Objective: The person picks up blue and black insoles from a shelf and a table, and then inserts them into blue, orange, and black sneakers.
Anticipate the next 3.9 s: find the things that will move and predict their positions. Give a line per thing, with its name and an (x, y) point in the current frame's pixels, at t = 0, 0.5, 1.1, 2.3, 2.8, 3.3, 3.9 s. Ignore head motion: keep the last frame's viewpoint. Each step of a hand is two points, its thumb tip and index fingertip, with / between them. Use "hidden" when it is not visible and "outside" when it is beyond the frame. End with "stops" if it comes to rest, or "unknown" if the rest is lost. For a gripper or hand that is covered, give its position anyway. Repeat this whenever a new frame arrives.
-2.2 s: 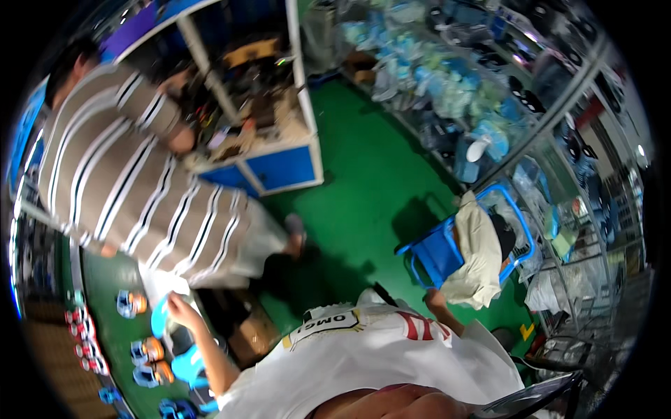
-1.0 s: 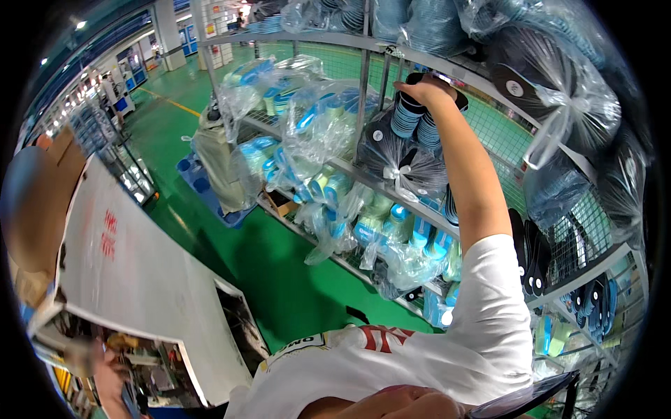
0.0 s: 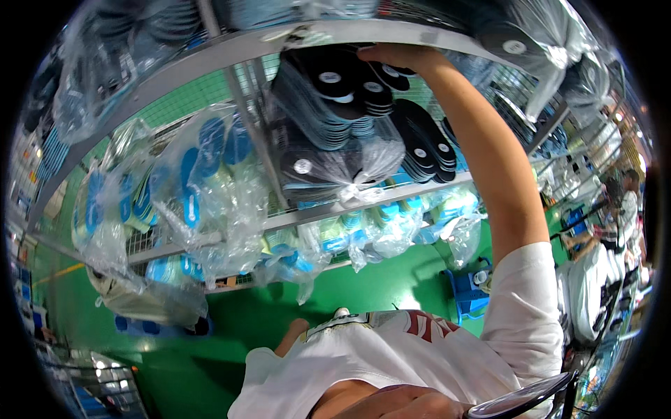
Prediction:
black and blue insole: (390, 73) (492, 325) (544, 369) outside hidden hidden hidden
left hand: (308, 322)/(308, 323) (387, 279)/(385, 279) (544, 375)/(536, 375) (585, 403)/(584, 403) unknown
right hand: (354, 53)/(368, 40) (491, 325)/(480, 332) (525, 370)/(530, 379) outside unknown

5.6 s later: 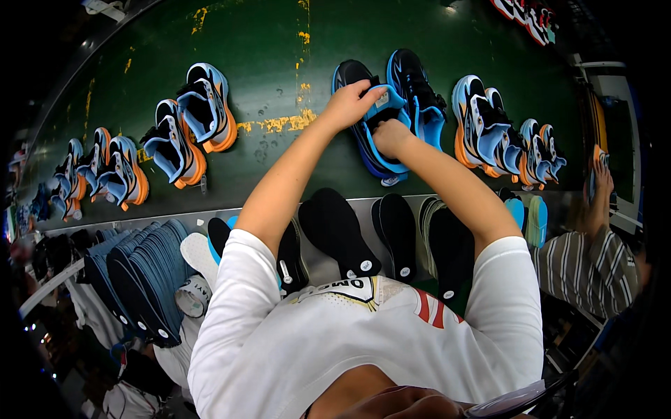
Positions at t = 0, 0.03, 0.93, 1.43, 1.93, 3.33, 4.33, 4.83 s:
black and blue sneaker: (418, 100) (418, 100) (418, 100) (414, 107) (415, 123) stops
black and blue insole: hidden hidden (481, 231) (476, 247) (473, 171) (428, 128) (428, 134) (432, 134)
left hand: (382, 91)/(368, 100) (382, 91)/(368, 100) (382, 157)/(376, 157) (432, 120)/(450, 103) (434, 95)/(419, 92) (430, 99)/(422, 104) stops
right hand: (380, 145)/(379, 144) (381, 147)/(381, 146) (448, 279)/(470, 261) (474, 275)/(484, 266) (457, 160)/(456, 163) (418, 137)/(420, 138) (423, 154)/(421, 150) (421, 159)/(424, 159)

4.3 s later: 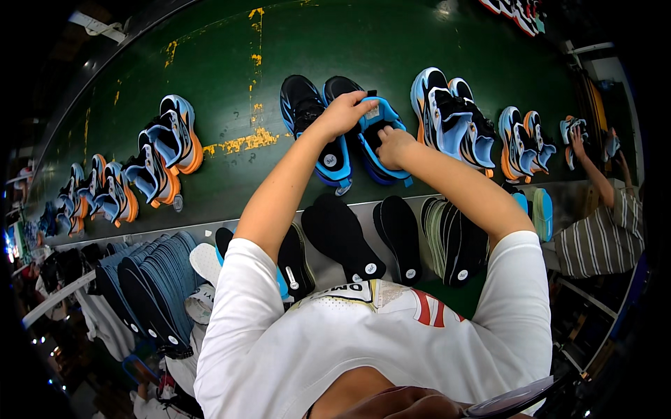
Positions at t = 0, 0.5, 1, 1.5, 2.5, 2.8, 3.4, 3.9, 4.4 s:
black and blue sneaker: (369, 130) (368, 130) (367, 125) (359, 129) (353, 129) stops
light blue and orange sneaker: (437, 111) (437, 111) (437, 111) (437, 111) (439, 125) (456, 133) (450, 142) stops
black and blue insole: (375, 136) (375, 136) hidden hidden hidden hidden (381, 150) stops
black and blue insole: hidden hidden (485, 212) (487, 223) (501, 230) (500, 230) (492, 249) (498, 275) (497, 228)
left hand: (376, 102)/(373, 107) (374, 103)/(370, 105) (394, 144)/(400, 137) (368, 163)/(360, 161) (439, 104)/(429, 87) (438, 132)/(431, 101) (501, 279)/(486, 198) (512, 303)/(501, 232) (346, 246)/(342, 238)
right hand: (383, 157)/(383, 153) (377, 162)/(385, 162) (429, 200)/(433, 193) (465, 249)/(490, 232) (480, 257)/(508, 240) (481, 260)/(505, 242) (463, 306)/(477, 247) (457, 320)/(466, 267) (485, 245)/(501, 229)

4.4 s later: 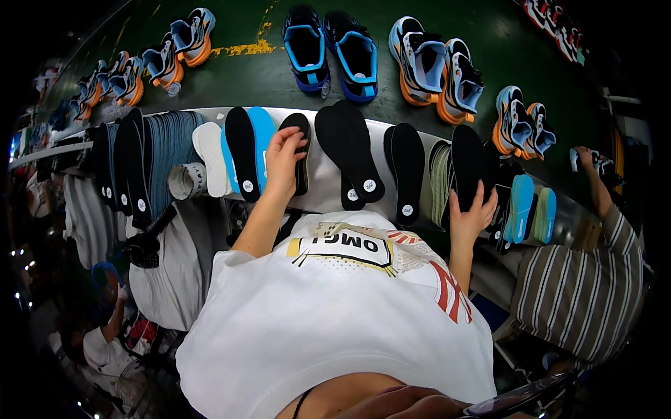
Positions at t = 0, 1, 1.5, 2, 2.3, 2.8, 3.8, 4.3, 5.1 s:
light blue and orange sneaker: (416, 62) (413, 55) (412, 59) (408, 61) (409, 62) (407, 60) (398, 49) stops
black and blue insole: (468, 171) (458, 80) (423, 60) (419, 59) (418, 62) hidden hidden (403, 51) (403, 51)
black and blue insole: hidden hidden hidden hidden hidden (369, 153) (378, 152) (391, 160) (392, 162)
pair of black insoles: (348, 155) (348, 155) (348, 155) (348, 155) (348, 155) (348, 155) (376, 189) (346, 131) (394, 186)
left hand: (298, 133)/(299, 128) (413, 53)/(410, 35) (430, 38)/(420, 33) (427, 42)/(419, 37) (424, 42)/(415, 40) (422, 40)/(414, 36) (371, 183)/(368, 178) (350, 160)/(349, 153) (381, 162)/(383, 153)
right hand: (453, 192)/(475, 179) (472, 117)/(476, 116) (416, 67)/(420, 69) (418, 76)/(422, 76) (415, 81)/(414, 82) (419, 95)/(418, 85) (381, 197)/(396, 154) (391, 204)/(401, 166) (391, 204)/(408, 170)

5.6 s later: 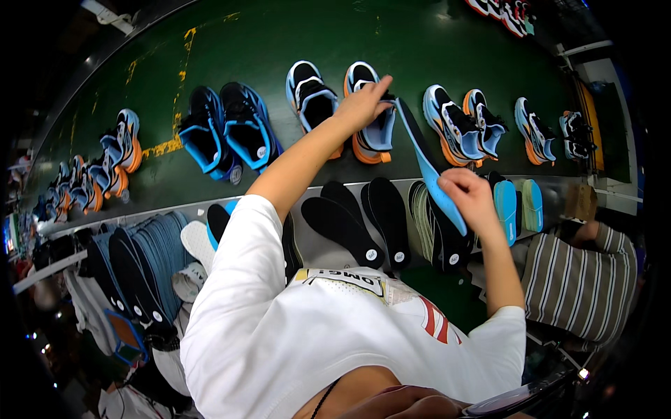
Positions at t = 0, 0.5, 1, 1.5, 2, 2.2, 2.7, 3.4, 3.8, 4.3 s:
light blue and orange sneaker: (370, 113) (376, 114) (376, 114) (373, 115) (373, 116) (373, 116) (360, 87) (345, 88) stops
light blue and orange sneaker: (452, 127) (452, 127) (452, 127) (452, 127) (452, 127) (452, 127) (452, 127) (446, 123) (434, 121) (434, 121)
black and blue insole: (428, 168) (383, 113) (382, 118) (380, 119) (379, 119) (380, 119) (371, 107) (356, 89) (356, 89) hidden
pair of black insoles: (342, 225) (342, 225) (342, 225) (342, 225) (342, 225) (342, 225) (342, 225) (386, 219) (383, 226) (361, 244)
left hand: (386, 109)/(385, 82) (378, 82)/(372, 92) (378, 90)/(370, 95) (374, 89)/(369, 95) (374, 89)/(366, 94) (375, 90)/(365, 93) (364, 64)/(367, 41) (450, 90)/(445, 88) (360, 123)/(358, 114) (165, 372)/(161, 371)
right hand: (442, 182)/(441, 180) (394, 129)/(392, 130) (394, 136)/(395, 132) (383, 134)/(385, 134) (387, 137)/(388, 137) (383, 150)/(388, 149) (379, 161)/(383, 136) (377, 258)/(380, 228) (381, 250)/(383, 224) (386, 233)/(390, 211)

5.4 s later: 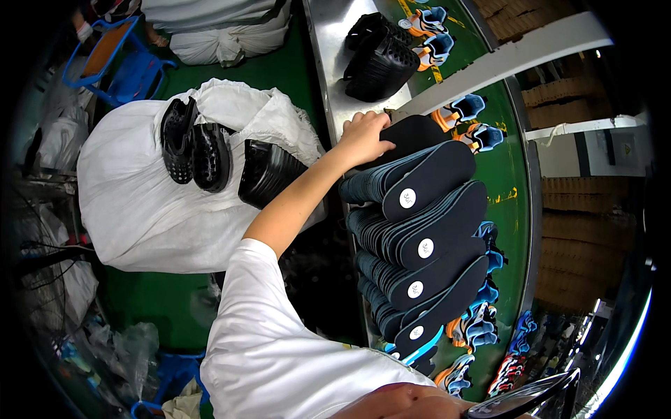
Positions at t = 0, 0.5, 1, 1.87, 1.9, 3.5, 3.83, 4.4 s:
black and blue insole: (404, 138) (411, 100) (513, 341) (478, 338) (476, 338) (456, 373) (455, 369) (448, 363)
black and blue insole: hidden (406, 148) (406, 148) (444, 131) (454, 127) (483, 349) (479, 360) (479, 363)
left hand: (393, 148)/(386, 129) (408, 90)/(408, 82) (466, 350)/(475, 343) (404, 125)/(408, 109) (413, 121)/(416, 106) (465, 361)/(468, 354) (461, 363)/(464, 358) (464, 366)/(465, 361)
right hand: (396, 375)/(402, 375) (400, 373)/(399, 376) (489, 337)/(495, 311) (466, 349)/(482, 336) (464, 350)/(480, 336) (447, 383)/(446, 382) (447, 372)/(451, 373) (443, 365)/(442, 365)

